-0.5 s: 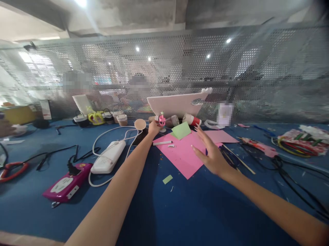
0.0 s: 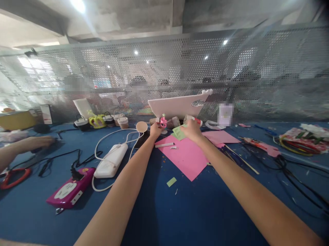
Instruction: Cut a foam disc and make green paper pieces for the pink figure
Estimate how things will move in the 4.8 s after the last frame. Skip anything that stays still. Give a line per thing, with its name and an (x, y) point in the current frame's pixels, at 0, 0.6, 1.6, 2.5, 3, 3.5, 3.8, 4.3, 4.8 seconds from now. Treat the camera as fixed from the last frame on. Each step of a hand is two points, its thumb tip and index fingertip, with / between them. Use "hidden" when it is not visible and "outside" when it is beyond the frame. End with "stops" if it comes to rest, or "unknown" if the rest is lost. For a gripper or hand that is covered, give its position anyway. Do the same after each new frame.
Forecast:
pink figure with green top and white round base: (163, 122) (169, 119) (169, 143) stops
folded light green paper: (179, 133) (179, 133) (173, 139) (179, 136) (184, 132) (187, 176) (193, 155) (185, 165) (202, 147)
left hand: (164, 130)/(162, 124) (170, 126)/(166, 120) (170, 151)/(168, 141) (170, 152)/(169, 145) stops
right hand: (181, 127)/(185, 125) (182, 138)/(194, 130) (177, 131)/(185, 130) (184, 134)/(193, 132) (185, 134)/(191, 131) (195, 165)/(203, 175) (202, 161)/(202, 164) (200, 168)/(196, 170) (205, 157)/(209, 167)

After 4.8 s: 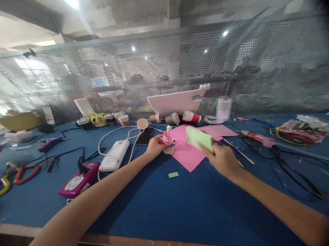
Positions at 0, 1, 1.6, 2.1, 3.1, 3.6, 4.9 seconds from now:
folded light green paper: (199, 139) (204, 139) (188, 147) (206, 139) (192, 141) (200, 140) (193, 143)
right hand: (201, 149)/(206, 158) (201, 150)/(209, 161) (198, 159)/(208, 167) (202, 149)/(212, 160) (200, 153)/(203, 159) stops

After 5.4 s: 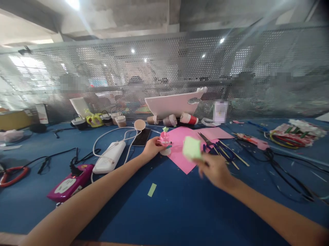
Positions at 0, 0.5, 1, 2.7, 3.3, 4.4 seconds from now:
folded light green paper: (192, 148) (167, 181) (193, 140) (178, 154) (198, 143) (199, 143)
right hand: (194, 161)/(198, 169) (189, 171)/(190, 174) (199, 151)/(200, 159) (195, 159)/(197, 162) (199, 153)/(204, 161) (199, 151)/(204, 162)

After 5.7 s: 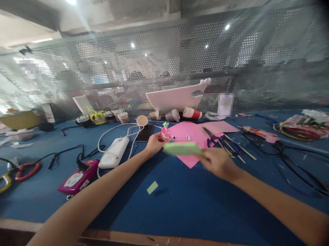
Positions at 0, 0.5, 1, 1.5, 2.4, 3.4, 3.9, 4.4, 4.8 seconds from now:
folded light green paper: (182, 149) (207, 130) (184, 150) (179, 157) (212, 132) (182, 147) (207, 132) (173, 157) (173, 165)
right hand: (198, 157)/(202, 162) (207, 140)/(210, 150) (196, 158)/(200, 165) (196, 159)/(196, 163) (207, 138)/(210, 147) (197, 151)/(199, 159) (205, 141)/(208, 151) (193, 163)/(193, 165) (194, 158)/(196, 164)

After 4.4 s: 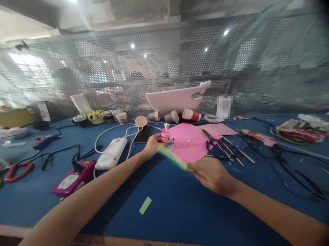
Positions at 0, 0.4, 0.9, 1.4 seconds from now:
folded light green paper: (174, 158) (173, 166) (203, 132) (203, 133)
right hand: (195, 165)/(194, 167) (195, 160)/(198, 166) (206, 143)/(209, 151) (208, 139)/(215, 149)

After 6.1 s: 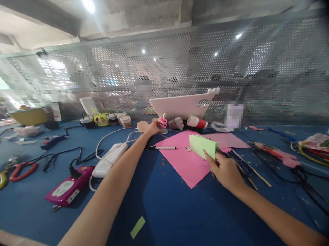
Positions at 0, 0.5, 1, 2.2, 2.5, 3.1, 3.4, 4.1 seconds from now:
folded light green paper: (203, 146) (204, 147) (208, 145) (206, 140) (191, 150) (183, 159) (181, 157) (151, 149)
white marker pen: (164, 148) (164, 148) (164, 148) (164, 148) (166, 154) (153, 145) (151, 148) (147, 156)
right hand: (206, 155)/(210, 166) (207, 155)/(210, 164) (211, 153)/(211, 160) (213, 155)/(210, 156) (204, 164)/(199, 163) (203, 173)/(191, 159) (195, 176)/(188, 159) (215, 159)/(213, 146)

